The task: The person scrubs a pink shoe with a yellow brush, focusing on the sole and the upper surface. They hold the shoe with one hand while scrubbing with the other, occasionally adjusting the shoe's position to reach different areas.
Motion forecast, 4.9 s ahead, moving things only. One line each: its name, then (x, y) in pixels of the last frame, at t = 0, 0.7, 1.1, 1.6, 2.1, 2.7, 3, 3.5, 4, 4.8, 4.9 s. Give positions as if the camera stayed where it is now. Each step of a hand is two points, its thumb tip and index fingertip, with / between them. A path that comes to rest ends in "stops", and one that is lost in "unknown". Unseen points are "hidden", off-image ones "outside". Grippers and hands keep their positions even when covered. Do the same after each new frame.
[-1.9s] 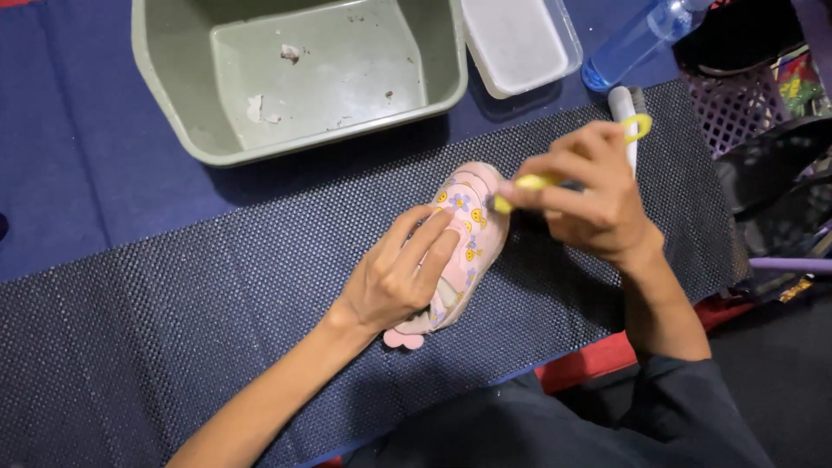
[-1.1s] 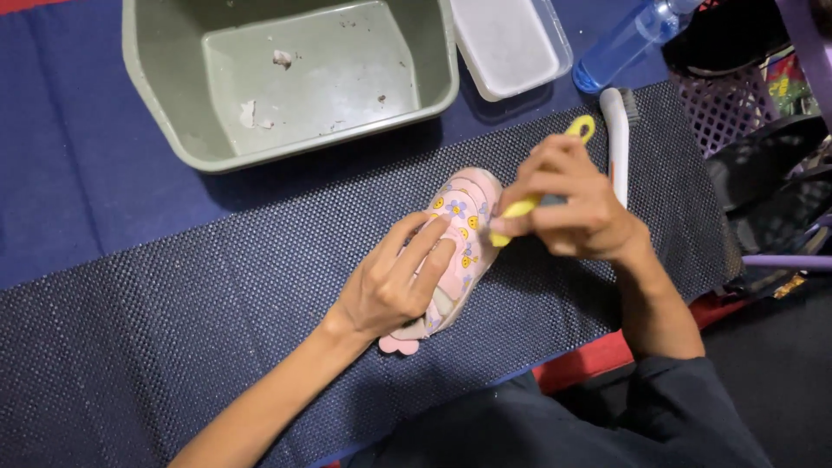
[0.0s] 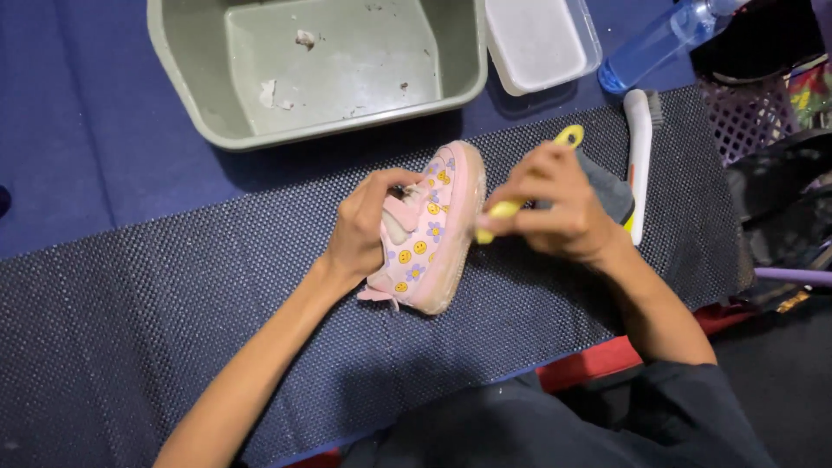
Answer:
pink child's shoe: (433, 231) (431, 233) (439, 228) (437, 231) (436, 230) (440, 235) (439, 238) (445, 234) stops
yellow brush: (525, 190) (505, 200) (487, 226) (486, 227) (487, 223) (488, 199) (479, 176) (502, 195) (525, 166) (489, 161) (483, 189)
left hand: (429, 214)/(413, 182) (432, 215)/(423, 179) (435, 215)/(435, 183) (425, 211)/(433, 182) (423, 210)/(434, 183) (447, 237)/(449, 199) (465, 244)/(450, 202) (430, 239)/(447, 204) (414, 230)/(438, 190) (430, 225)/(441, 190) (431, 225)/(440, 190)
right hand: (511, 220)/(487, 232) (475, 233)/(465, 242) (461, 262)/(444, 267) (468, 265)/(449, 274) (490, 275)/(453, 269) (466, 235)/(436, 258) (460, 235)/(455, 250) (477, 248)/(440, 258) (488, 200)/(484, 194) (466, 192)/(471, 205) (465, 228)/(472, 240)

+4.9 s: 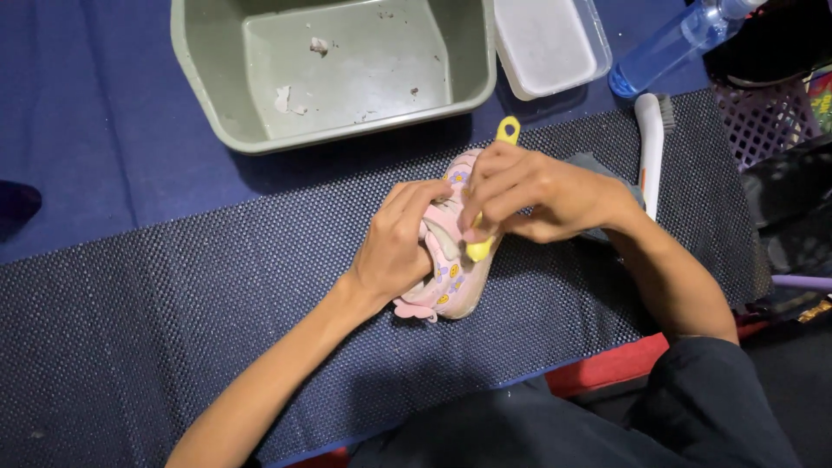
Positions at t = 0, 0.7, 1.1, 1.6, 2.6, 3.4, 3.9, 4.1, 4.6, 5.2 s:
pink child's shoe: (455, 242) (453, 245) (456, 245) (457, 240) (461, 240) (463, 239) (460, 243) (463, 243) (454, 229) (436, 246)
yellow brush: (491, 192) (482, 183) (478, 177) (499, 154) (508, 146) (531, 121) (516, 125) (509, 127) (506, 126) (484, 161)
left hand: (440, 228)/(449, 193) (445, 225)/(451, 189) (450, 226)/(453, 190) (442, 223)/(446, 187) (449, 229)/(448, 190) (439, 224)/(452, 190) (435, 239)/(457, 211) (445, 235)/(461, 215) (461, 249)/(463, 228) (468, 267)/(471, 242)
right hand: (474, 230)/(480, 242) (481, 202)/(481, 223) (463, 211)/(475, 225) (486, 187)/(484, 199) (480, 179)/(486, 188) (502, 156)/(508, 164) (486, 159)/(489, 169) (484, 164)/(488, 172) (480, 163)/(483, 166) (470, 178)/(453, 197)

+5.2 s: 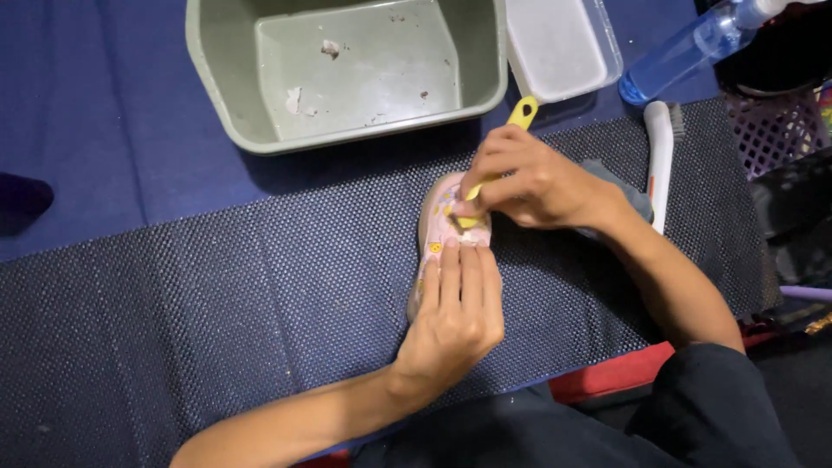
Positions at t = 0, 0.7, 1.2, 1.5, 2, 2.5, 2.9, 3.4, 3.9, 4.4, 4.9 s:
pink child's shoe: (445, 250) (452, 257) (470, 259) (475, 260) (478, 259) (479, 259) (439, 257) (423, 261) (424, 264) (420, 264) (413, 267)
yellow brush: (494, 165) (509, 171) (529, 150) (541, 157) (561, 167) (603, 150) (602, 151) (522, 195) (507, 189) (491, 197) (477, 223)
left hand: (476, 271)/(480, 246) (499, 306)/(501, 268) (508, 305)/(511, 274) (515, 310)/(517, 278) (513, 309)/(519, 277) (446, 267)/(470, 219) (410, 245)/(438, 213) (417, 242)/(421, 244) stops
right hand: (480, 181)/(462, 201) (479, 207)/(476, 211) (493, 174)/(466, 178) (504, 181)/(473, 184) (520, 193)/(518, 179) (574, 167)/(561, 141) (565, 170)/(560, 142) (494, 236)/(495, 251) (478, 234)/(485, 242) (458, 259)/(477, 258) (446, 285)/(461, 285)

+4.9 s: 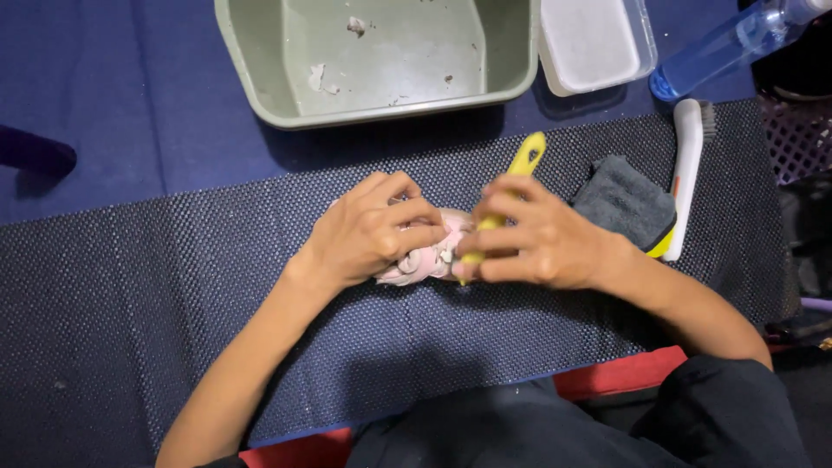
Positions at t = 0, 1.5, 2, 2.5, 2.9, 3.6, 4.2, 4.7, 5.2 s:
pink child's shoe: (429, 252) (436, 228) (438, 226) (439, 225) (438, 226) (442, 226) (443, 227) (443, 227) (438, 237)
yellow brush: (499, 211) (515, 186) (516, 165) (518, 156) (512, 161) (600, 87) (667, 17) (736, 25) (610, 145)
left hand: (434, 229)/(435, 233) (425, 191)/(429, 209) (428, 191)/(429, 205) (425, 190)/(429, 205) (428, 191)/(429, 204) (421, 200)/(436, 197) (413, 199)/(434, 197) (417, 200)/(437, 196) (398, 205)/(438, 197)
right hand: (464, 271)/(478, 273) (478, 230)/(491, 238) (485, 199)/(491, 209) (486, 186)/(486, 197) (486, 190)/(488, 203) (583, 90)/(577, 72) (655, 33)/outside (720, 11)/(727, 22) (599, 156)/(594, 126)

